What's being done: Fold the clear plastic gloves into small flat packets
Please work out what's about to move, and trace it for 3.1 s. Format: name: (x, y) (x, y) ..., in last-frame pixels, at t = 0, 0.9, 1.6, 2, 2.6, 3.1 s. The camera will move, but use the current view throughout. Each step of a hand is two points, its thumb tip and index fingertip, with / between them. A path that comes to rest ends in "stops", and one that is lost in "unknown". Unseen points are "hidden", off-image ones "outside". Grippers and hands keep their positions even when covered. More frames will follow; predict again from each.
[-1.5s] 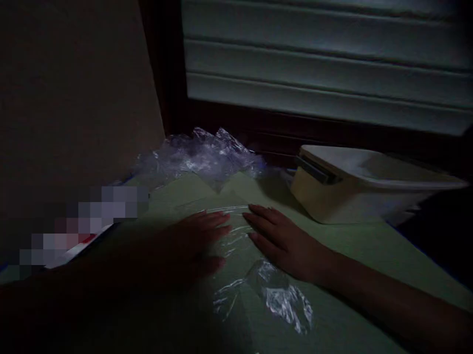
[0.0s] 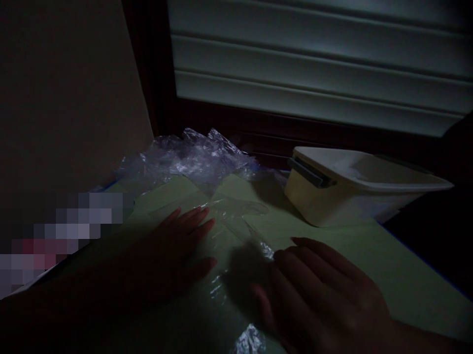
left hand: (209, 262)/(216, 224) (208, 263)/(214, 225) (211, 262)/(212, 221) (211, 266)/(221, 229) (210, 264)/(225, 249) (205, 264)/(224, 248)
right hand: (255, 284)/(262, 289) (293, 235)/(286, 238) (240, 274)/(234, 234) (255, 236)/(251, 219) (236, 332)/(236, 305) (247, 299)/(250, 318)

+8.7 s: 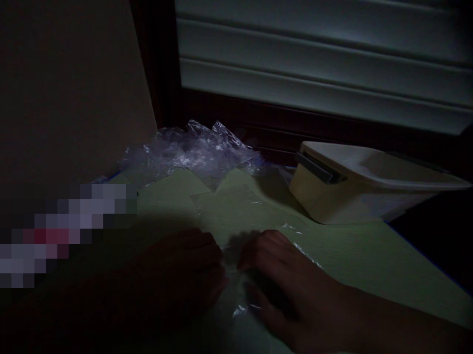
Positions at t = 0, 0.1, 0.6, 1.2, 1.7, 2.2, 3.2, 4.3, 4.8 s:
left hand: (230, 272)/(209, 288) (230, 271)/(210, 287) (233, 294)/(219, 292) (235, 297)/(222, 292) (233, 284)/(229, 273) (227, 264)/(220, 264) (231, 268)/(220, 270) (219, 258)/(219, 272) (220, 278)/(219, 289)
right hand: (260, 290)/(240, 281) (251, 285)/(239, 280) (244, 269)/(248, 265) (245, 261)/(248, 264) (251, 259)/(246, 270) (263, 237)/(252, 241) (254, 258)/(242, 266) (258, 293)/(252, 296) (247, 280)/(252, 293)

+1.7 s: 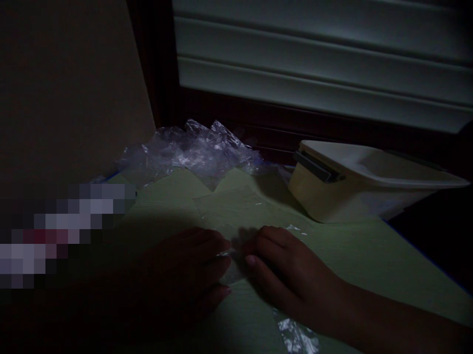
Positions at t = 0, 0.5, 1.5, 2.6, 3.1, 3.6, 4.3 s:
left hand: (232, 284)/(228, 272) (225, 264)/(219, 263) (229, 267)/(219, 269) (217, 258)/(218, 272) (218, 277)/(218, 288) (225, 294)/(223, 295) (231, 292)/(220, 288)
right hand: (249, 258)/(245, 269) (261, 236)/(251, 240) (253, 257)/(241, 265) (257, 292)/(251, 295) (246, 279)/(251, 292) (248, 256)/(254, 261) (253, 244)/(254, 257)

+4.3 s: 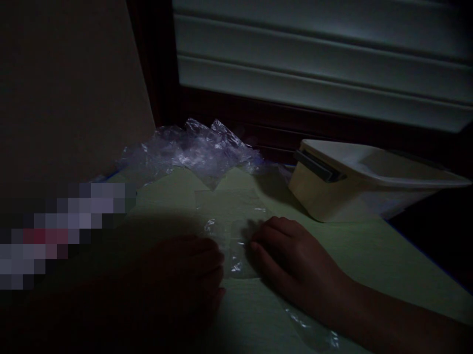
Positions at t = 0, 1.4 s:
right hand: (254, 244)/(254, 257) (263, 241)/(251, 245)

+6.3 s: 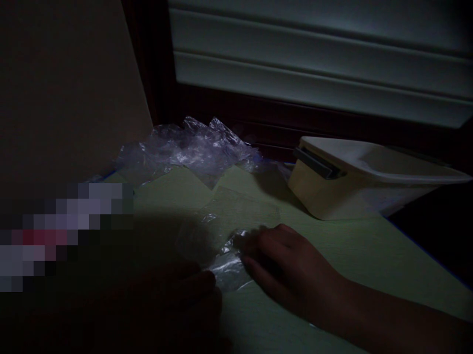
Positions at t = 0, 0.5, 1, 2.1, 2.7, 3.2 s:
clear plastic glove: (229, 244) (228, 244) (230, 242) (235, 248) (234, 252) (233, 252)
right hand: (248, 257)/(243, 261) (249, 256)/(250, 267) (251, 256)/(245, 262) (268, 239)/(254, 243) (264, 256)/(248, 267) (252, 261)/(242, 266)

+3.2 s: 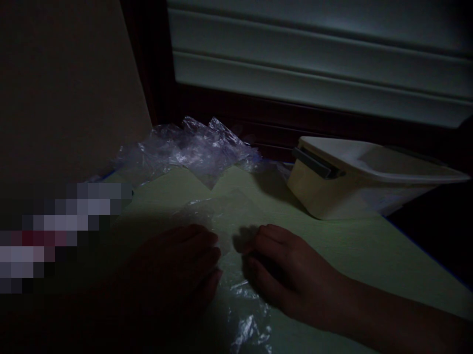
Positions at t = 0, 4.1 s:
left hand: (220, 260)/(220, 263) (229, 286)/(217, 290)
right hand: (251, 261)/(241, 266) (255, 289)/(253, 294)

